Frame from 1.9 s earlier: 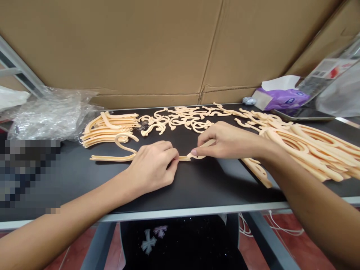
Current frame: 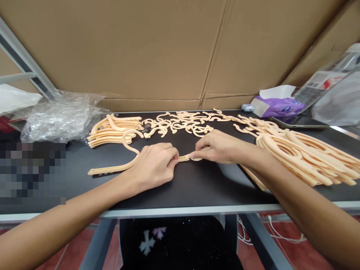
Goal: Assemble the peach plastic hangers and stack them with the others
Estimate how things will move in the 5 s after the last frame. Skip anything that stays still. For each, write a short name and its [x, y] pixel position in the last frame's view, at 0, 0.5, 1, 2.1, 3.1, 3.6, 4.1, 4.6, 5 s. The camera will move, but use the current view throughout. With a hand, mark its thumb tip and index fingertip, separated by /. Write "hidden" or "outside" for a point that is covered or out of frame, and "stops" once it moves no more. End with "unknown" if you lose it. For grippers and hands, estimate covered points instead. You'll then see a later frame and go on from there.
peach folding hanger: [142, 159] [140, 160] [141, 156] [162, 154] [164, 149] [164, 149] [166, 153] [175, 137] [179, 139]
small peach hanger end piece: [197, 157] [192, 156] [188, 158] [216, 134] [216, 134] [216, 134] [215, 135] [225, 135] [227, 130]
small peach hanger end piece: hidden hidden hidden [234, 117] [211, 99] [158, 116] [136, 129] [140, 136] [139, 144]
left hand: [172, 160]/[174, 162] [170, 158]/[172, 161] [171, 157]/[172, 161] [187, 169]/[187, 158] [175, 144]/[177, 134] [158, 127]/[162, 119] [138, 127]/[137, 133] [144, 135]/[142, 141] [145, 143]/[142, 149]
right hand: [190, 156]/[200, 160] [190, 155]/[189, 158] [189, 156]/[196, 163] [232, 120]/[233, 122] [215, 87]/[215, 96] [162, 124]/[153, 127] [150, 160]/[150, 158] [166, 141]/[164, 146] [173, 142]/[167, 147]

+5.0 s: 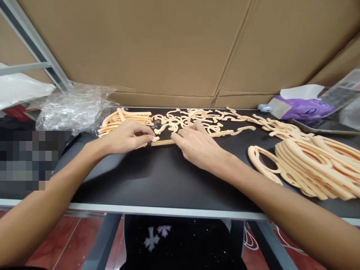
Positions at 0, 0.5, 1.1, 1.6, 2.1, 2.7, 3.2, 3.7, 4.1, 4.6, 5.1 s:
small peach hanger end piece: [244, 130] [250, 132] [250, 130] [261, 136] [259, 136] [249, 129] [247, 127] [243, 126] stops
small peach hanger end piece: [150, 140] [154, 135] [155, 148] [158, 150] [152, 133] [152, 143] [154, 143] [155, 145] stops
left hand: [156, 139]/[152, 145] [159, 136]/[160, 139] [156, 151]/[158, 150] [161, 150]/[160, 152] [154, 133]/[151, 138] [155, 140]/[154, 144] [157, 143]/[154, 146] [158, 144]/[154, 149] [154, 143]/[153, 148] [155, 144]/[153, 149] [159, 146]/[158, 151]
right hand: [184, 140]/[177, 145] [184, 139]/[178, 143] [182, 140]/[177, 143] [182, 141]/[173, 140] [178, 138]/[172, 139] [177, 140]/[174, 145] [178, 141]/[173, 147] [175, 143]/[169, 146] [175, 143]/[169, 148] [176, 144]/[170, 148] [178, 144]/[173, 148]

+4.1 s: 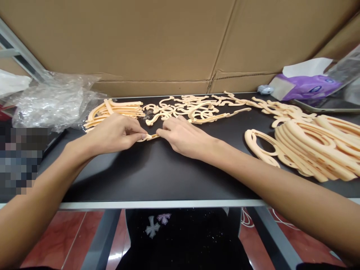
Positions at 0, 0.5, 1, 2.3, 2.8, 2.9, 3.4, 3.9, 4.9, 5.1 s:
peach folding hanger: [183, 125] [185, 126] [186, 125] [193, 118] [197, 115] [196, 115] [177, 77] [175, 80] [194, 65] [194, 65]
small peach hanger end piece: [241, 111] [241, 110] [242, 109] [253, 117] [253, 113] [252, 113] [241, 81] [240, 56] hidden hidden
small peach hanger end piece: [143, 139] [143, 140] [145, 140] [147, 137] hidden hidden hidden hidden [121, 90] [121, 98]
left hand: [145, 136]/[145, 141] [146, 136]/[145, 142] [150, 138]/[150, 143] [148, 136]/[152, 141] [155, 132]/[155, 131] [153, 129]/[152, 131] [134, 110]/[136, 110] [134, 111]/[135, 112] [140, 116]/[138, 124] [134, 110]/[133, 107]
right hand: [168, 134]/[163, 139] [169, 135]/[164, 139] [172, 134]/[168, 139] [169, 131]/[169, 139] [171, 126]/[169, 133] [171, 126]/[168, 132] [193, 82]/[185, 93] [211, 86]/[220, 69] [227, 70]/[228, 76] [224, 70]/[226, 76]

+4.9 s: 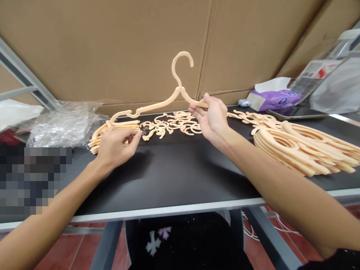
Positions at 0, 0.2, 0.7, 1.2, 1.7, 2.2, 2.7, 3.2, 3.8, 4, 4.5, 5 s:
peach folding hanger: [180, 92] [179, 93] [157, 119] [161, 121] [163, 164] [160, 168] [159, 167] [158, 169] [155, 164] [154, 162] [155, 161] [201, 176]
left hand: [138, 134]/[137, 141] [133, 129]/[132, 126] [151, 146]/[152, 134] [140, 137]/[138, 127] [153, 152]/[153, 148] [150, 155]/[152, 156] [152, 155]/[156, 152] [156, 153]/[155, 154] [156, 159]/[160, 146] [155, 156]/[161, 147] [153, 150]/[157, 146] [156, 154]/[160, 150]
right hand: [205, 94]/[208, 98] [203, 95]/[205, 98] [184, 105]/[188, 108] [187, 107]/[190, 108] [159, 138]/[166, 148] [164, 150]/[171, 154] [162, 150]/[169, 149] [168, 148]/[165, 150] [178, 151]/[167, 149] [169, 157]/[160, 147] [166, 172]/[158, 149] [217, 192]/[214, 173]

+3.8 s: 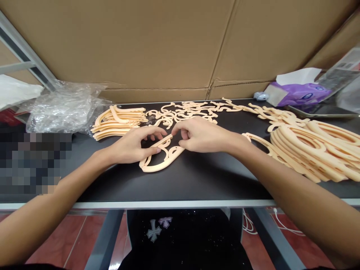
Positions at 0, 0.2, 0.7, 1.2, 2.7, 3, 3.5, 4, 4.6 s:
peach folding hanger: [161, 155] [160, 153] [161, 152] [212, 171] [265, 152] [264, 151] [260, 152] stops
left hand: [161, 150]/[167, 137] [161, 147]/[167, 138] [159, 140]/[163, 136] [162, 144]/[166, 141] [163, 148]/[168, 142] [162, 146]/[165, 140] [129, 130]/[133, 127] [151, 136]/[155, 132] [160, 133]/[160, 133]
right hand: [186, 143]/[174, 140] [176, 148]/[167, 138] [173, 164]/[164, 139] [229, 190]/[227, 169] [273, 165]/[286, 173] [269, 161]/[281, 168] [178, 141]/[185, 143] [172, 141]/[168, 133] [169, 144]/[164, 132]

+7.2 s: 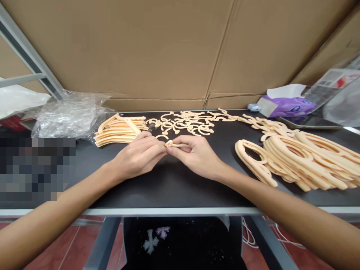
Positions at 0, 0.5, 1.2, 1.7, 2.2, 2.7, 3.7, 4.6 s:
peach hanger hook: [179, 145] [191, 136] [183, 143] [176, 141] [182, 135] [187, 133] stops
peach hanger arm: [138, 131] [152, 110] [133, 128] [130, 125] [129, 124] [135, 128] [141, 130] [140, 131]
left hand: [164, 153]/[166, 154] [165, 150]/[164, 148] [164, 145]/[167, 147] [161, 139]/[165, 144] [159, 136]/[165, 138] [165, 142]/[172, 142] [167, 146]/[169, 146] [166, 148]/[170, 143]
right hand: [166, 149]/[167, 152] [178, 130]/[180, 134] [176, 148]/[179, 144] [174, 146]/[175, 137] [172, 134]/[169, 143] [173, 137]/[172, 138] [174, 141]/[178, 142] [176, 141]/[180, 142]

